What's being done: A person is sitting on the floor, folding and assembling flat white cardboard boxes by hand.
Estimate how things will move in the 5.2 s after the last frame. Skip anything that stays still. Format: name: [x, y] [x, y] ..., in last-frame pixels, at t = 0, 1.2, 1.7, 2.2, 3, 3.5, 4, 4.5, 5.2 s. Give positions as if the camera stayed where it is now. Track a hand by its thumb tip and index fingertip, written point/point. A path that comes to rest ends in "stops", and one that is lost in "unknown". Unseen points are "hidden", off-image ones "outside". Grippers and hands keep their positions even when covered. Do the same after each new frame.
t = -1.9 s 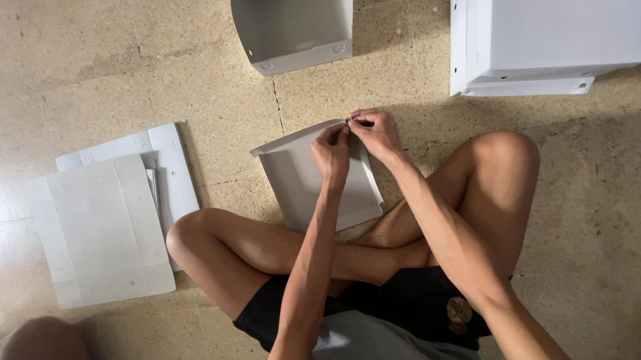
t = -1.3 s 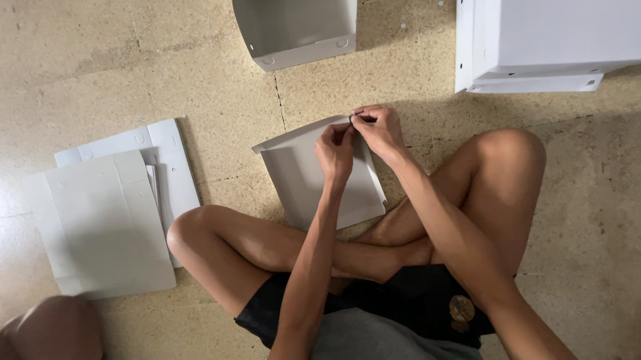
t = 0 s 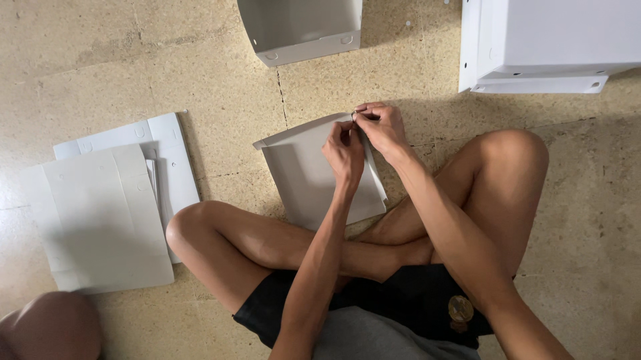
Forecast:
left hand: [352, 130]/[356, 126] [352, 134]/[357, 121] [338, 128]/[344, 119] [347, 121]/[355, 110] [346, 113]/[349, 114] [347, 118]/[348, 115] [344, 113]/[345, 116] [336, 113]/[335, 115] [329, 120]/[331, 119]
right hand: [354, 117]/[353, 115] [362, 127]/[352, 116] [353, 124]/[351, 119] [352, 123]/[353, 118] [352, 124]/[354, 124] [350, 123]/[354, 123] [351, 129]/[357, 125] [351, 129]/[346, 120] [346, 140]/[341, 121]

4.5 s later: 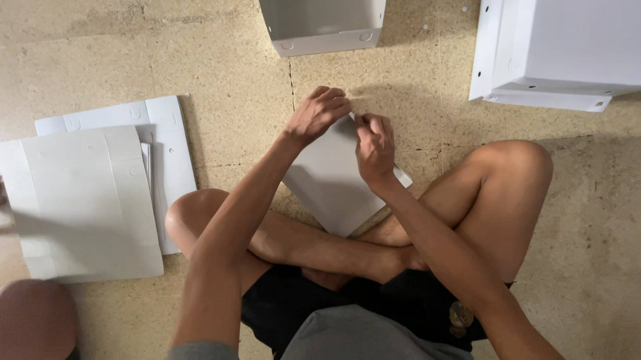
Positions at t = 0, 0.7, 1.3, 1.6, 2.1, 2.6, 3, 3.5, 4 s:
shallow white cardboard box lid: [339, 174] [337, 174] [332, 170] [336, 166] [345, 174] [344, 174] [346, 172] [333, 119] [326, 155]
left hand: [347, 110]/[346, 112] [339, 117]/[342, 116] [295, 121]/[296, 108] [301, 134]/[316, 123] [337, 119]/[342, 105] [343, 118]/[345, 107] [343, 118]/[343, 104] [279, 127]/[267, 100] [338, 103]/[342, 97]
right hand: [360, 127]/[356, 118] [354, 138]/[351, 118] [332, 106]/[334, 93] [341, 103]/[341, 97] [348, 111]/[350, 110] [346, 108]/[347, 111] [349, 107]/[348, 108] [386, 88]/[394, 71] [373, 125]/[378, 115]

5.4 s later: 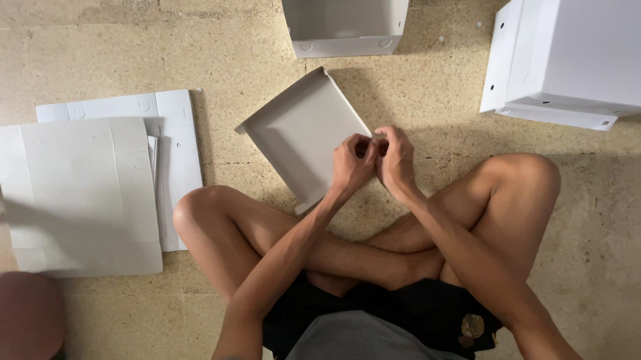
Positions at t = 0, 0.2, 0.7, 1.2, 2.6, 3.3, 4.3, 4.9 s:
shallow white cardboard box lid: [309, 138] [305, 139] [297, 134] [297, 136] [292, 134] stops
left hand: [380, 142]/[374, 147] [378, 154]/[371, 155] [361, 165]/[357, 162] [352, 170]/[351, 170] [347, 163]/[348, 162] stops
right hand: [375, 144]/[376, 135] [368, 158]/[369, 146] [357, 155]/[356, 159] [349, 166]/[353, 176] [350, 164]/[354, 170] [353, 160]/[352, 162] [344, 160]/[346, 161] [342, 162]/[343, 163]

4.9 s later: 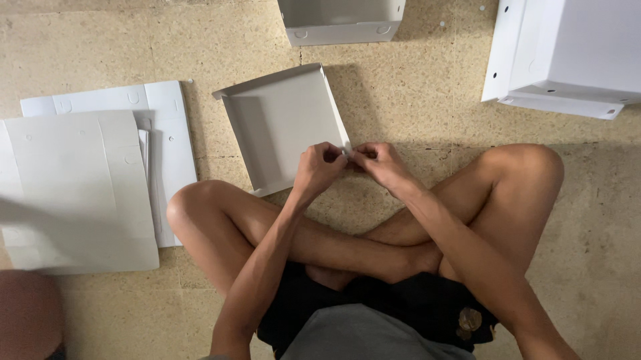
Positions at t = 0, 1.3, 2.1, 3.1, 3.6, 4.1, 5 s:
right hand: [341, 156]/[342, 157] [343, 156]/[342, 158] [344, 158]/[343, 156] [347, 169]/[343, 165] [342, 167]/[347, 159] [351, 164]/[358, 163] [350, 161]/[355, 166]

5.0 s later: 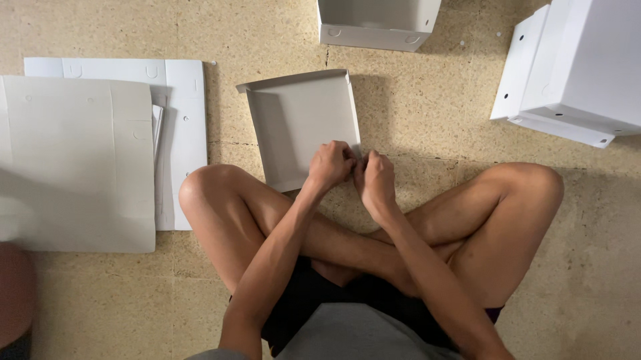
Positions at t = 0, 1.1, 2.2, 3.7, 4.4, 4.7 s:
shallow white cardboard box lid: [303, 129] [305, 128] [387, 109] [350, 159] [353, 164] [353, 165]
left hand: [352, 163]/[353, 162] [351, 158]/[350, 160] [357, 161]/[356, 149] [311, 110]/[311, 93] [306, 116]/[322, 113] [310, 118]/[326, 113]
right hand: [361, 163]/[365, 168] [371, 155]/[368, 163] [411, 169]/[416, 146] [400, 127]/[406, 112] [401, 124]/[394, 120] [397, 125]/[391, 115]

